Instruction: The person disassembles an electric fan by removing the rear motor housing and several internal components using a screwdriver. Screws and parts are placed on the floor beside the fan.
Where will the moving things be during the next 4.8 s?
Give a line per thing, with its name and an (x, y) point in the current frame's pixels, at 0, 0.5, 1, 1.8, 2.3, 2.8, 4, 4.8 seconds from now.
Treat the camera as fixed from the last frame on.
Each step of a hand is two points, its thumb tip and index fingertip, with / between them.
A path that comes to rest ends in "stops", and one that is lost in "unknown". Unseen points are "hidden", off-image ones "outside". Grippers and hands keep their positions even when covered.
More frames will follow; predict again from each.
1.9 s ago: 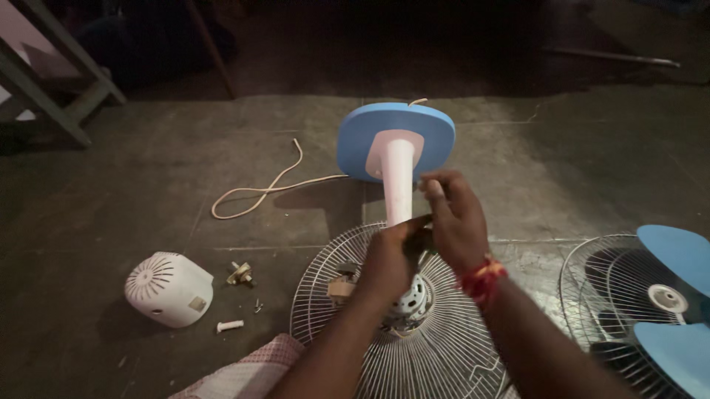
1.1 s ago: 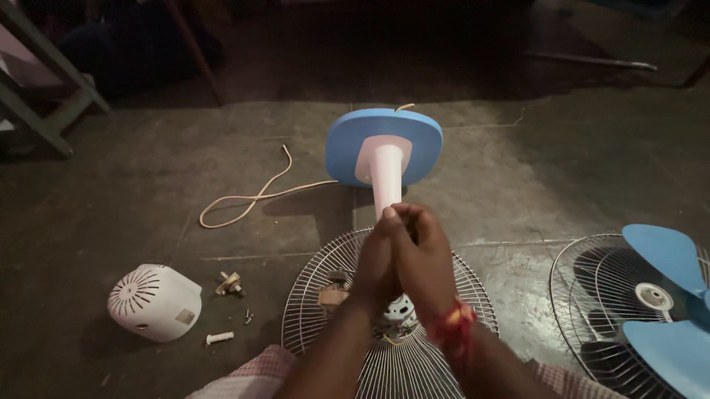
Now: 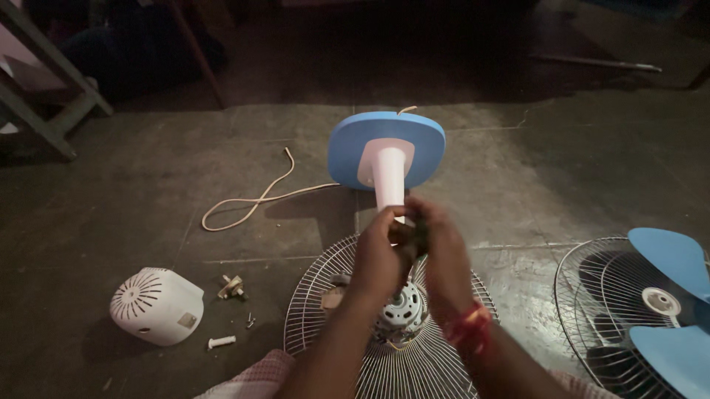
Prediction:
green-handled screwdriver: (417, 239) (420, 240) (428, 258) (473, 234) (471, 236) (470, 246) (468, 248) hidden
left hand: (423, 236)/(415, 220) (424, 256)/(419, 251) (434, 261)/(424, 227) (416, 272)/(410, 266) (408, 269)/(405, 268) (408, 283)/(406, 278) (432, 296)/(428, 289) (380, 302)/(381, 273)
right hand: (442, 211)/(417, 202) (426, 203)/(404, 199) (424, 241)/(429, 224) (492, 217)/(501, 196) (484, 220)/(491, 202) (477, 228)/(483, 212) (473, 231)/(478, 214) (390, 328)/(401, 278)

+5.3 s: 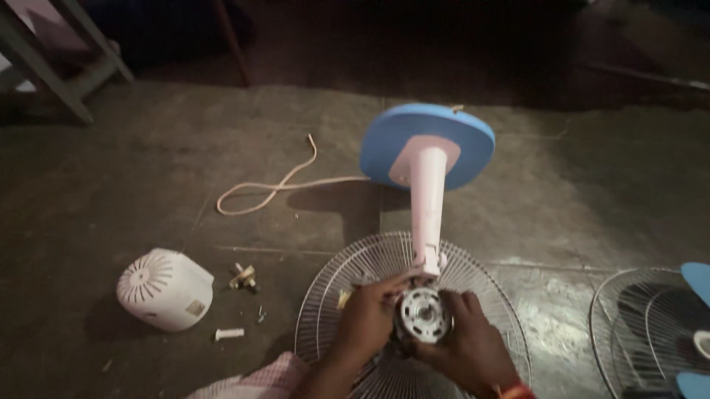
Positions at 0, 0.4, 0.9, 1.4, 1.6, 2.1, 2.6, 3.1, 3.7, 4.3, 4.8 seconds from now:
green-handled screwdriver: hidden hidden hidden (515, 264) (488, 289) (444, 295) (443, 295) (415, 294) (422, 286) stops
table fan body with blue base, motor and rear grille: (426, 225) (405, 227) (355, 251) stops
left hand: (398, 301)/(410, 279) (412, 316)/(414, 287) (412, 331)/(408, 303) (420, 337)/(413, 314) (421, 354)/(409, 343) (422, 350)/(414, 321) (419, 347)/(414, 323) (421, 300)/(421, 290) (429, 312)/(431, 284) (431, 301)/(420, 277) (435, 300)/(426, 275)
right hand: (404, 346)/(435, 291) (433, 348)/(433, 282) (462, 347)/(419, 280) (496, 266)/(495, 237) (483, 277)/(476, 258) (445, 294)/(447, 271) (444, 292)/(444, 267) (424, 300)/(406, 259) (404, 296)/(395, 267) (418, 285)/(425, 265) (417, 293)/(419, 272)

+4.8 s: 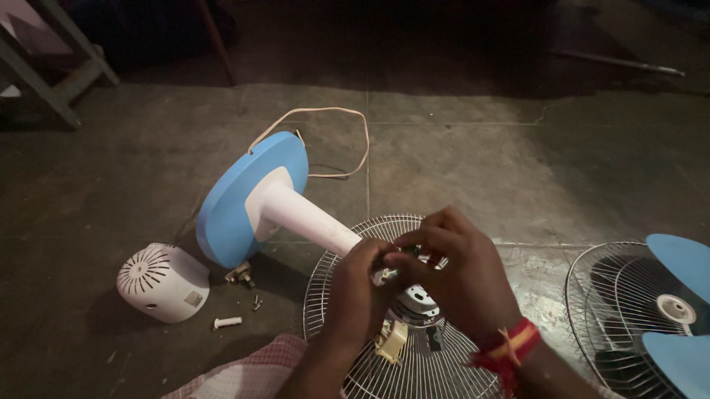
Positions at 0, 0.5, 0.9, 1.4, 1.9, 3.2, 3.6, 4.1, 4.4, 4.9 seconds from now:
green-handled screwdriver: (406, 262) (409, 265) (412, 265) (416, 266) (411, 263) (411, 263) (415, 263) (417, 262) (419, 262) (428, 255)
left hand: (414, 273)/(405, 252) (415, 274)/(407, 249) (415, 276)/(414, 263) (408, 266)/(416, 260) (411, 280)/(410, 267) (411, 283)/(419, 273) (406, 280)/(415, 263) (410, 281)/(410, 267) stops
right hand: (397, 266)/(399, 248) (396, 264)/(400, 242) (393, 266)/(399, 237) (398, 268)/(407, 240) (399, 270)/(404, 249) (399, 265)/(407, 233) (404, 260)/(419, 233) (414, 261)/(419, 231) (415, 261)/(422, 232) (419, 262)/(413, 226)

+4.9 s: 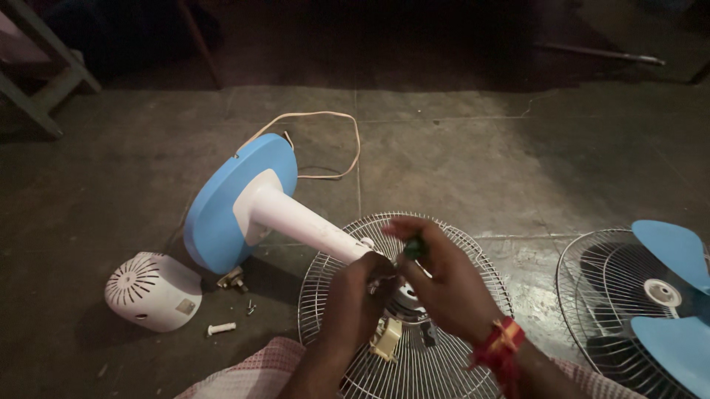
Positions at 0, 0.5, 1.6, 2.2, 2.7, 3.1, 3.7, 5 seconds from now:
green-handled screwdriver: (410, 255) (524, 291) (489, 264) (479, 264) (477, 267) (477, 269) (475, 267) (456, 279)
left hand: (399, 279)/(394, 271) (389, 292)/(390, 289) (388, 291)/(382, 280) (389, 295)/(385, 294) (392, 293)/(387, 289) (391, 292)/(387, 291) (391, 295)/(387, 292) (387, 290)/(385, 287)
right hand: (402, 262)/(395, 227) (526, 242)/(529, 226) (475, 256)/(473, 247) (465, 259)/(465, 250) (464, 260)/(465, 252) (464, 261)/(464, 254) (461, 261)/(462, 252) (440, 269)/(439, 270)

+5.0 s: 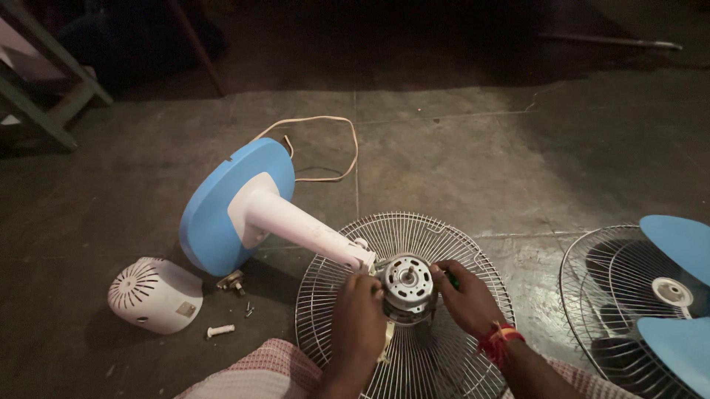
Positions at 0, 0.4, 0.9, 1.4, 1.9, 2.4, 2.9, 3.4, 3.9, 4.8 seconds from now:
green-handled screwdriver: (450, 278) (451, 277) hidden hidden hidden hidden (451, 273) (422, 247) (385, 264) (380, 256)
left hand: (379, 290)/(377, 287) (380, 292)/(379, 287) (380, 293)/(376, 288) (377, 294)/(375, 289) (370, 295)/(374, 288) (384, 309)/(382, 304) (381, 315)/(385, 304) (374, 314)/(379, 303) (387, 308)/(391, 306) (384, 310)/(384, 296)
right hand: (433, 268)/(434, 269) (434, 267)/(432, 269) (386, 310)/(413, 252) (392, 309)/(418, 255) (392, 312)/(419, 258) (392, 313)/(419, 261) (425, 274)/(448, 243) (480, 187)/(468, 241) (397, 209)/(399, 245) (359, 260)/(365, 231)

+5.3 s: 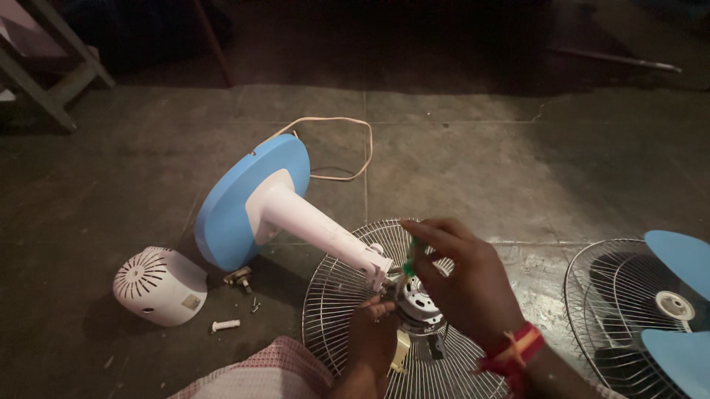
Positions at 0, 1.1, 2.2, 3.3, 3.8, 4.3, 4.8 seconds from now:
right hand: (412, 261)/(406, 227) (397, 261)/(396, 239) (408, 253)/(413, 233) (420, 248)/(414, 224) (414, 253)/(415, 226) (425, 241)/(408, 214) (417, 244)/(419, 214)

